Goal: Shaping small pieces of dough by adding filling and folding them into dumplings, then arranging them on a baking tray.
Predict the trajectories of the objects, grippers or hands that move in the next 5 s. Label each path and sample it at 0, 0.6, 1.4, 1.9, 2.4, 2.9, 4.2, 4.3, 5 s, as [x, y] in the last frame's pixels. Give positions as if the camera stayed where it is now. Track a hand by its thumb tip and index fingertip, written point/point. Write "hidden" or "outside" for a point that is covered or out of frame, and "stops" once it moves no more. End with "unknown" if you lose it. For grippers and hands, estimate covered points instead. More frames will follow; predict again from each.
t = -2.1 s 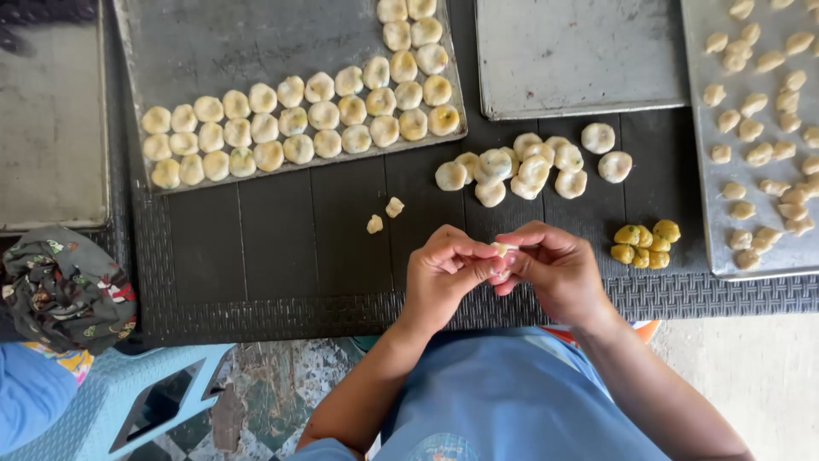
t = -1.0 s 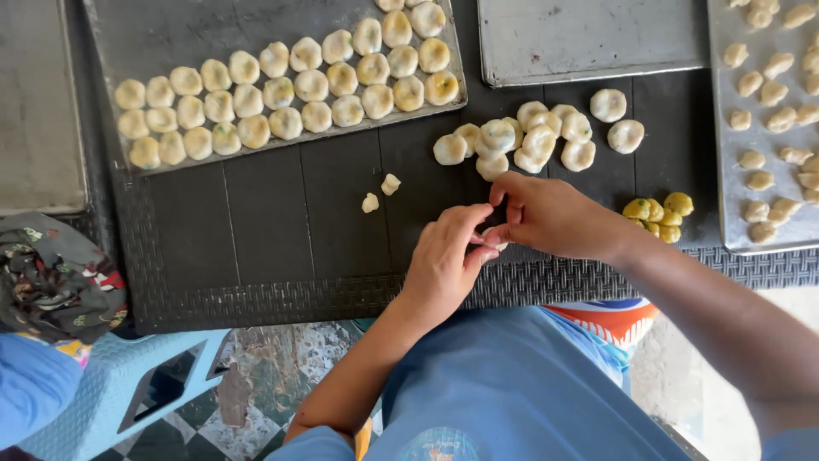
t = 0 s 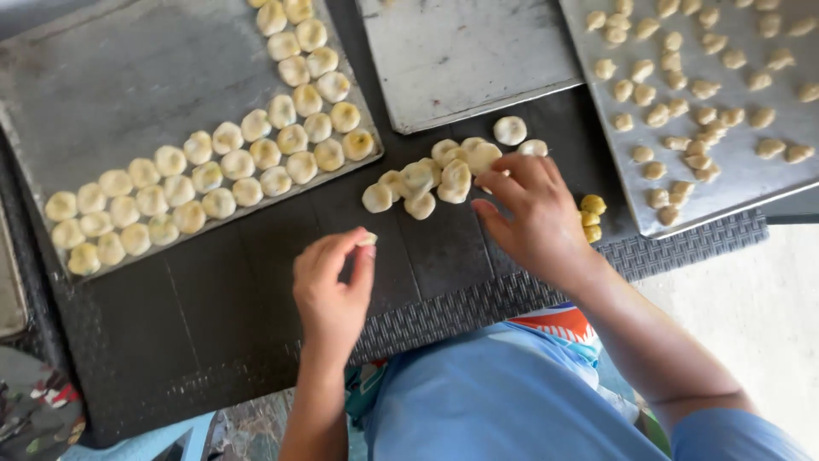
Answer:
small piece of dough: [367, 239] [471, 244] [477, 255] [477, 257] [483, 261] [467, 251] [462, 271] [469, 270] [518, 156]
small piece of dough: [317, 260] [317, 260] [317, 260] [317, 260] [317, 260] [317, 260] [322, 258] [339, 255] [415, 256]
yellow filling ball: [561, 234] [561, 234] [569, 245] [480, 254] hidden hidden hidden hidden hidden
left hand: [371, 246]/[369, 234] [487, 305]/[472, 247] [491, 296]/[486, 265] [466, 252]/[468, 250] [476, 271]/[471, 251] [469, 261]/[460, 239] [323, 261]/[322, 249] [331, 260]/[336, 238] [471, 298]/[459, 243]
right hand: [477, 201]/[481, 180] [475, 286]/[477, 247] [574, 201]/[574, 192] [501, 266]/[485, 261] [479, 277]/[479, 250] [473, 265]/[463, 251] [457, 274]/[460, 257] [463, 270]/[465, 262] [460, 286]/[460, 255]

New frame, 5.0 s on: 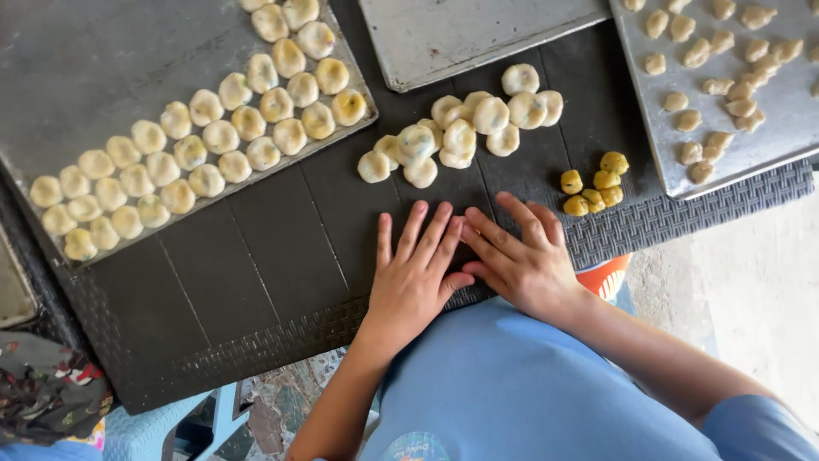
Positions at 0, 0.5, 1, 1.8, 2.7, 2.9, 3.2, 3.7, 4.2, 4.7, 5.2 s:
small piece of dough: [414, 233] [471, 230] [474, 233] [456, 230] [446, 234] [439, 240] [446, 243] [452, 241] [460, 248] [471, 253] hidden
yellow filling ball: [571, 182] [522, 206] [475, 229] hidden hidden hidden hidden hidden hidden hidden hidden
left hand: [475, 273]/[462, 216] [490, 292]/[482, 232] [459, 227]/[465, 224] [456, 245]/[446, 219] [448, 235]/[435, 223] [444, 239]/[431, 227] [451, 247]/[429, 211] [433, 247]/[430, 223] [453, 246]/[443, 242] [463, 239]/[453, 210] [393, 145]/[400, 153]
right hand: [464, 260]/[463, 228] [561, 187]/[560, 175] [495, 251]/[481, 240] [459, 232]/[458, 215] [453, 234]/[453, 203] [451, 236]/[448, 229] [446, 231]/[445, 199] [450, 248]/[452, 207] [514, 111]/[499, 85] [514, 118]/[516, 67] [523, 119]/[544, 101]

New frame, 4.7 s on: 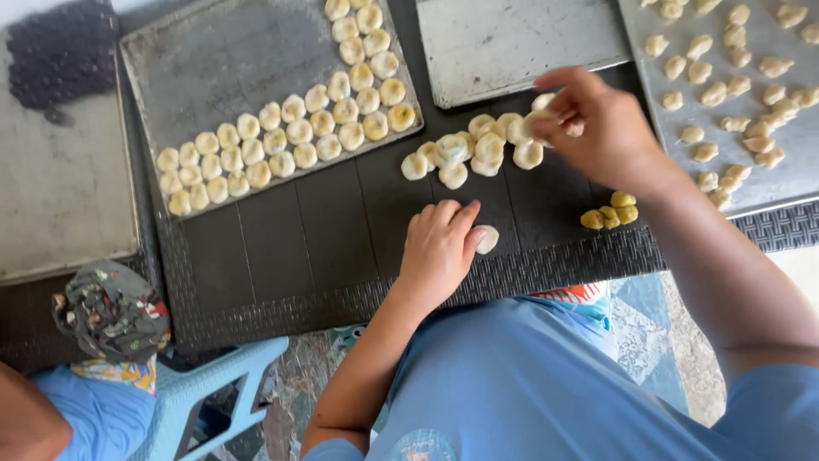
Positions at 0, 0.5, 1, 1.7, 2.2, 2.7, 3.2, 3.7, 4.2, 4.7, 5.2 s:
small piece of dough: [543, 123] [549, 131] [444, 83] hidden hidden hidden hidden hidden hidden hidden hidden
blue-tinged dumpling: [452, 149] [452, 149] [432, 149] [308, 81] hidden hidden hidden hidden [312, 73] stops
left hand: [481, 230]/[476, 205] [429, 139]/[435, 149] [422, 145]/[425, 126] [304, 76]/[298, 63] [252, 88]/[256, 85] [286, 105]/[265, 67] [327, 121]/[320, 85] [316, 95]/[297, 48] [271, 110]/[236, 82] [317, 121]/[293, 83] [451, 162]/[440, 152]
right hand: [533, 129]/[537, 87] [546, 136]/[568, 124] [438, 62]/[428, 67] [322, 67]/[311, 48] [266, 79]/[255, 73] [307, 100]/[310, 60] [317, 127]/[317, 77] [320, 104]/[332, 46] [315, 108]/[324, 45] [425, 57]/[415, 20] [546, 103]/[565, 96]

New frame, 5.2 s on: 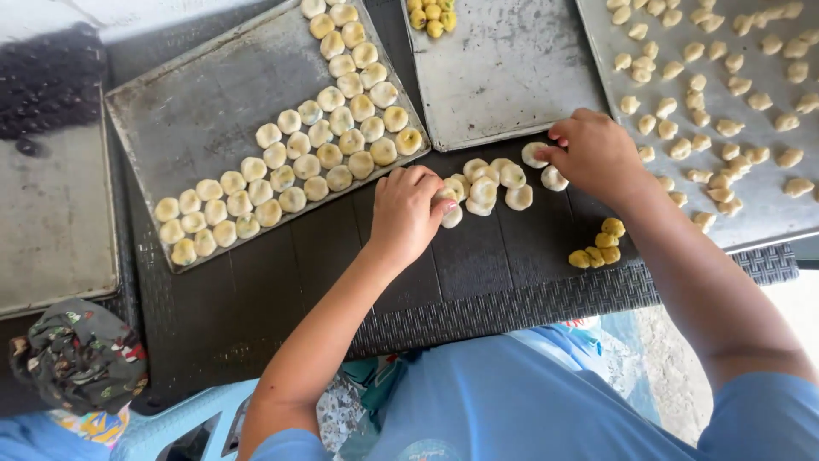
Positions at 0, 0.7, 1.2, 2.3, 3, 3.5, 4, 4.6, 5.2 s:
pale round dumpling: [535, 155] [586, 164] hidden hidden hidden hidden hidden hidden hidden
pale round dumpling: [554, 178] [557, 176] [396, 127] hidden hidden hidden hidden hidden hidden
pale round dumpling: [449, 214] [419, 210] [195, 216] [110, 185] [132, 180] [155, 176] [155, 176] [155, 176] hidden
pale round dumpling: hidden [425, 195] [425, 195] hidden hidden [423, 198] [155, 187] [156, 200] [158, 214]
left hand: [448, 202]/[438, 193] [423, 213]/[409, 195] [246, 193]/[245, 191] [183, 175]/[177, 163] [219, 191]/[180, 149] [425, 202]/[417, 190] [153, 181]/[149, 175] [198, 182]/[161, 152] [269, 200]/[236, 162]
right hand: [536, 150]/[552, 143] [557, 174]/[557, 155] [369, 140]/[373, 118] [192, 173]/[187, 162] [333, 205]/[310, 183] [569, 224]/[566, 208] [535, 225]/[535, 206] [535, 197]/[528, 175] [405, 194]/[380, 157]

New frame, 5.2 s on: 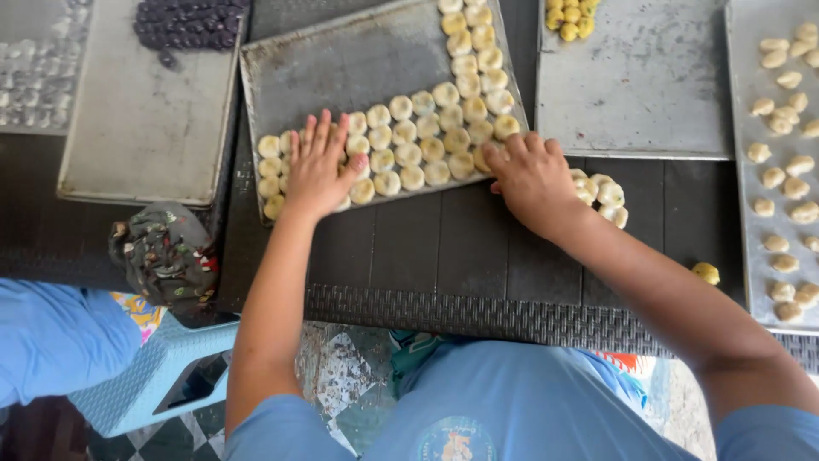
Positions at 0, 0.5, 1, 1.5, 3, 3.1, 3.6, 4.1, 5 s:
metal baking tray with rows of dumplings: [384, 105] [384, 105] [394, 148] [389, 145] [392, 136] stops
blue-tinged dumpling: [422, 102] [422, 102] [426, 138] [427, 131] [399, 85] stops
pale round dumpling: [445, 93] [445, 93] [448, 127] [449, 119] [393, 63] stops
pale round dumpling: hidden hidden [295, 193] [298, 193] [413, 227] stops
pale round dumpling: [270, 146] [273, 177] [276, 200] [279, 202] [413, 252] stops
pale round dumpling: [613, 216] [613, 216] [613, 216] [613, 216] hidden hidden [646, 190] [611, 188] [366, 69]
pale round dumpling: [545, 190] [545, 190] [545, 190] [545, 190] [545, 190] [545, 190] [554, 186] [465, 138] [342, 72]
pale round dumpling: hidden hidden hidden hidden hidden hidden [586, 186] [476, 133] [320, 59]
pale round dumpling: hidden hidden hidden hidden hidden hidden [611, 189] [594, 181] [407, 105]
left hand: [368, 159]/[347, 117] [317, 169]/[288, 138] [278, 93]/[252, 97] [264, 77]/[245, 97] [387, 174]/[371, 182] [489, 197]/[500, 179] [548, 191]/[555, 178] [575, 192]/[574, 179] [332, 56]/[334, 46]
right hand: [498, 187]/[486, 145] [511, 198]/[484, 150] [484, 281]/[474, 246] [438, 233]/[433, 222] [568, 208]/[569, 191] [569, 212]/[572, 196] [645, 186]/[640, 168] [592, 199]/[613, 193] [364, 67]/[367, 45]

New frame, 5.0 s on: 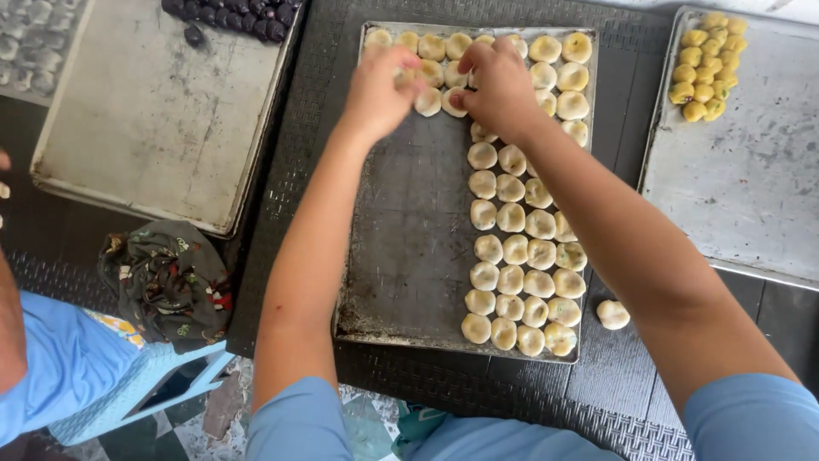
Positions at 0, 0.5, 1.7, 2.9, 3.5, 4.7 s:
pale round dumpling: [404, 81] [375, 96] hidden [379, 97] [379, 97] hidden
pale round dumpling: [503, 160] [404, 95] [431, 112] [431, 112] [431, 112] hidden
pale round dumpling: hidden hidden hidden [656, 303] [529, 186] [364, 122]
pale round dumpling: hidden hidden hidden [695, 323] [648, 220] [394, 122]
pale round dumpling: hidden hidden hidden [738, 329] [699, 213] hidden
left hand: [419, 81]/[424, 67] [377, 92]/[375, 81] [429, 125]/[431, 75] [668, 308]/[660, 286] [534, 193]/[540, 176] [366, 115]/[369, 106]
right hand: [453, 98]/[463, 73] [405, 89]/[402, 78] [465, 124]/[477, 65] [714, 333]/[719, 313] [648, 217]/[646, 206] [398, 115]/[393, 110]

